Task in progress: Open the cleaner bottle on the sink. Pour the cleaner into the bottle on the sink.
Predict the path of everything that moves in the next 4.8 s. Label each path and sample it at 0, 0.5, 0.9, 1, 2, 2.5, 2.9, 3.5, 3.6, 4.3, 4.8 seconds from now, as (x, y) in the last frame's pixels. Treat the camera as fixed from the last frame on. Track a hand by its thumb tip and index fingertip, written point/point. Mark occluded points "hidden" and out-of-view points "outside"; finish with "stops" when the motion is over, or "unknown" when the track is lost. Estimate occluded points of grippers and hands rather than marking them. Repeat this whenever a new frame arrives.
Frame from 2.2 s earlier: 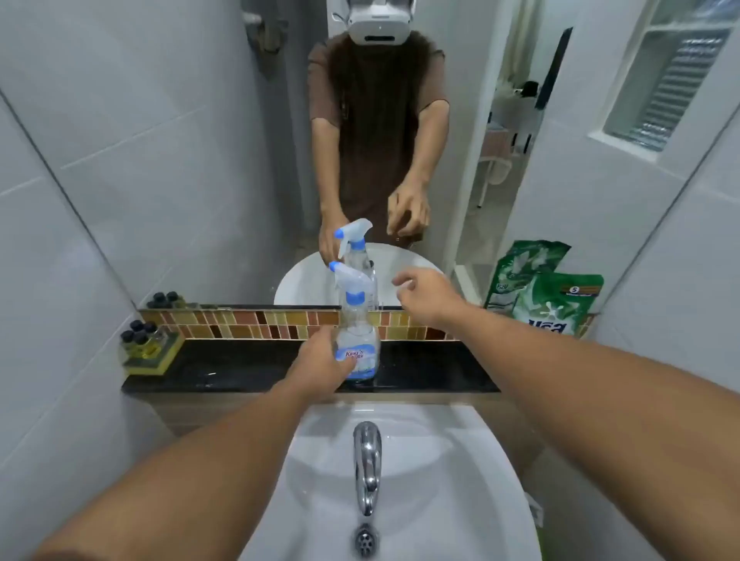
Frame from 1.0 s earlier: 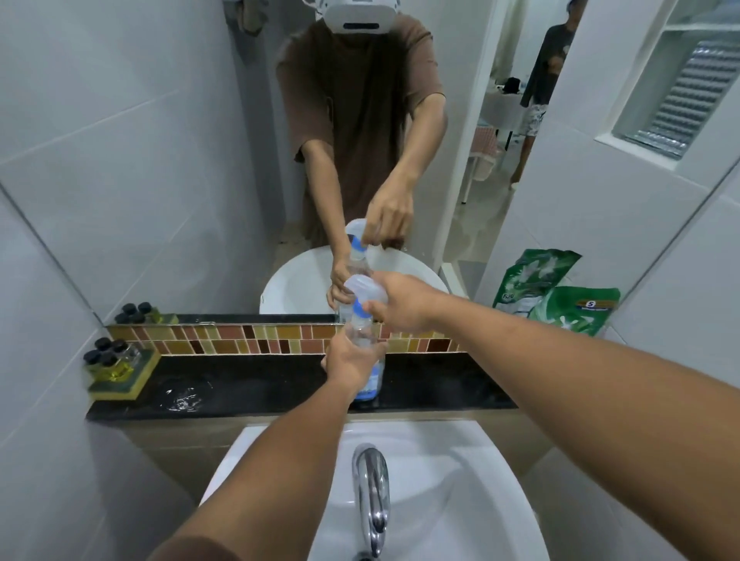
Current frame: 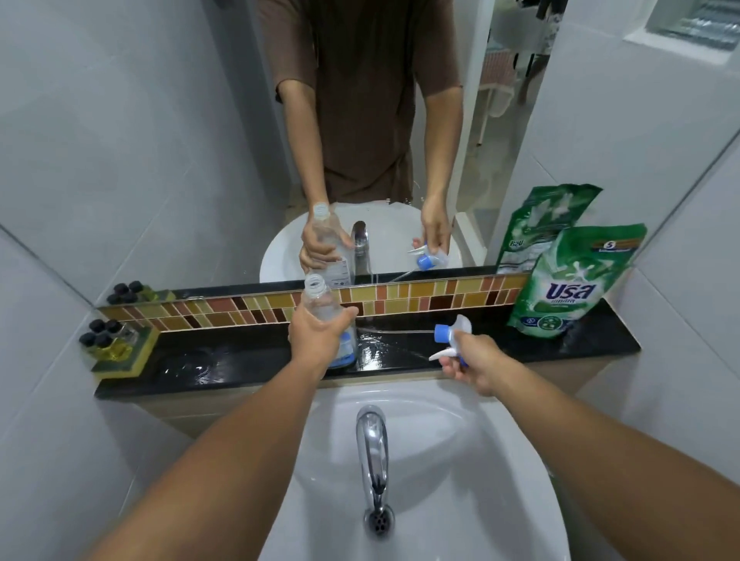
clear plastic cleaner bottle: (331, 325) (315, 326) (313, 325) (314, 324) (309, 329) stops
white and blue spray nozzle: (454, 338) (410, 341) stops
green refill pouch: (572, 282) (572, 282) (572, 282) (572, 282) (605, 286) (526, 302) (447, 319) (371, 310) (366, 309) (350, 289) (345, 280)
left hand: (355, 308)/(330, 300) (344, 306)/(315, 302) (336, 316)/(289, 308) (341, 329)/(278, 331) (543, 304)/(521, 258) (482, 296)/(457, 265) (403, 294)/(395, 297) (355, 288)/(347, 299) (352, 288)/(346, 299) (345, 278)/(350, 290) (345, 275)/(356, 287)
right hand: (453, 328)/(451, 344) (432, 357)/(440, 343) (480, 367)/(489, 358) (504, 367)/(515, 359) (601, 290)/(592, 289) (532, 283)/(525, 296) (463, 283)/(463, 290) (377, 247)/(391, 257) (365, 241)/(383, 250) (339, 215)/(361, 220) (322, 208)/(345, 209)

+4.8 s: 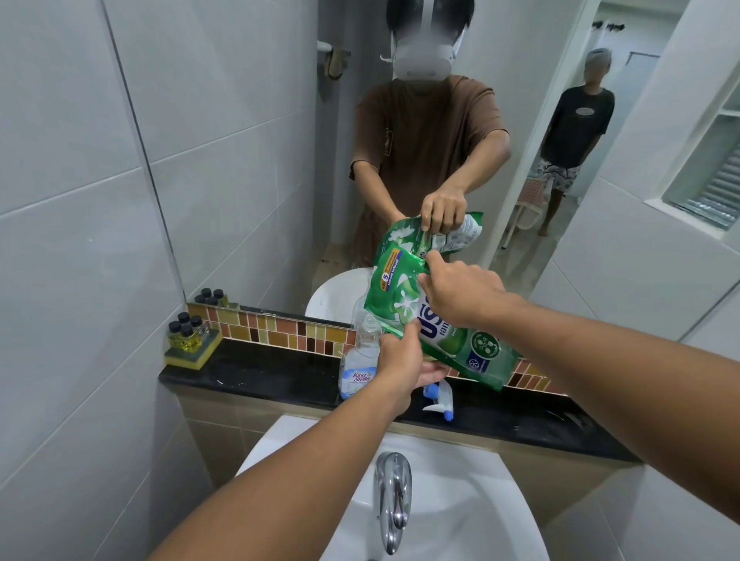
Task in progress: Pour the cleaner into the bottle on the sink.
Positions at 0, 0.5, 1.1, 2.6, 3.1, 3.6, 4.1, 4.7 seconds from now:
green refill pouch: (438, 322) (441, 324) (438, 320) (433, 315) (433, 314) (435, 330) (526, 382) (612, 391)
left hand: (417, 323)/(418, 335) (418, 326)/(416, 335) (414, 320)/(409, 330) (412, 315)/(412, 327) (412, 314)/(411, 327) (410, 326)/(399, 335) (518, 388)/(500, 361) (604, 402)/(585, 364)
right hand: (421, 269)/(434, 273) (426, 273)/(439, 276) (426, 267)/(439, 272) (421, 263)/(434, 266) (421, 263)/(434, 267) (433, 290)/(440, 294) (554, 373)/(553, 368) (640, 393)/(641, 379)

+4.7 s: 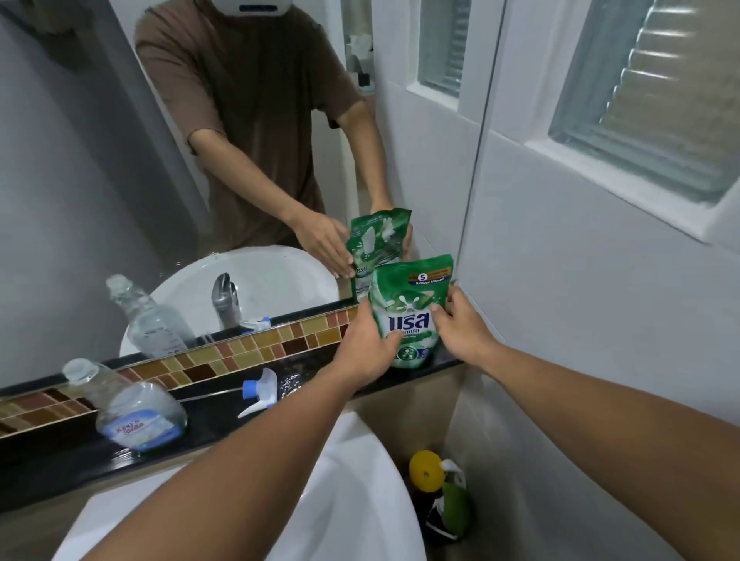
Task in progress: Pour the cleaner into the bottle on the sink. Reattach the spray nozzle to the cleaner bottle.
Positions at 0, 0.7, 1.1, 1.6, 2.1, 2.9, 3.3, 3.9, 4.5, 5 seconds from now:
clear plastic cleaner bottle: (134, 409) (134, 409) (134, 409) (142, 406) (147, 400) (152, 399) (151, 398) (158, 402) stops
white and blue spray nozzle: (262, 391) (262, 391) (262, 391) (259, 389) (280, 394) (260, 326) (33, 257) (82, 335) (83, 362) (70, 347)
left hand: (399, 332)/(380, 296) (271, 425)/(259, 404) (192, 451)/(187, 434) (130, 436)/(100, 413) (148, 371)/(131, 362) (156, 378)/(135, 368) (154, 379)/(133, 370) (157, 379)/(134, 373) stops
right hand: (432, 305)/(430, 290) (392, 397)/(405, 379) (282, 402)/(294, 378) (243, 392)/(247, 367) (251, 400)/(259, 384) (212, 349)/(220, 315) (23, 316)/outside (68, 373)/(66, 362) (75, 374)/(45, 366) outside/(98, 355)

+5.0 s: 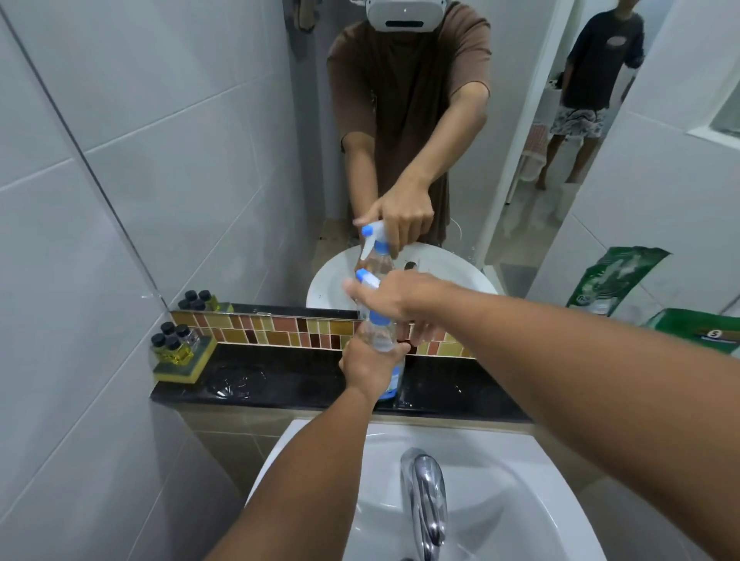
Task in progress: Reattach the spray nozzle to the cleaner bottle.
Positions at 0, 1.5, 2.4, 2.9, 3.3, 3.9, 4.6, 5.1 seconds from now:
white and blue spray nozzle: (372, 293) (372, 314) (384, 302) (375, 304) (384, 303) (365, 297) (380, 303) (386, 304)
right hand: (346, 288)/(393, 306) (375, 324)/(373, 302) (389, 308)/(363, 291) (378, 319)/(398, 310) (400, 299)/(385, 266) (368, 318)/(378, 306) (376, 306)/(371, 297) (384, 305)/(376, 278)

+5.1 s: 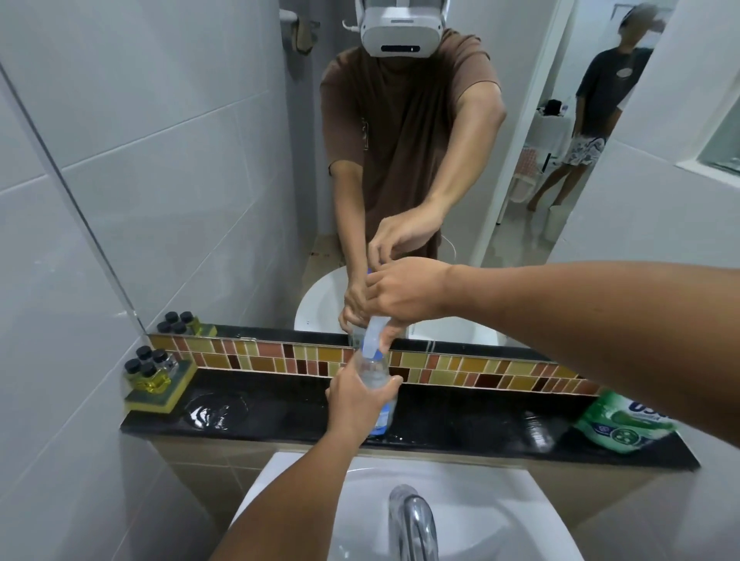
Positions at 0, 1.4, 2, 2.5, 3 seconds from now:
clear plastic cleaner bottle: (377, 396) (369, 398) (346, 397) (199, 390) (196, 381)
white and blue spray nozzle: (376, 332) (376, 329) (347, 315) (184, 311) (193, 307)
left hand: (401, 374)/(376, 363) (336, 429)/(330, 393) (324, 405)/(327, 377) (173, 405)/(176, 376) (169, 392)/(168, 360)
right hand: (374, 336)/(366, 306) (423, 421)/(429, 385) (352, 413)/(359, 391) (202, 409)/(214, 384) (193, 394)/(206, 370)

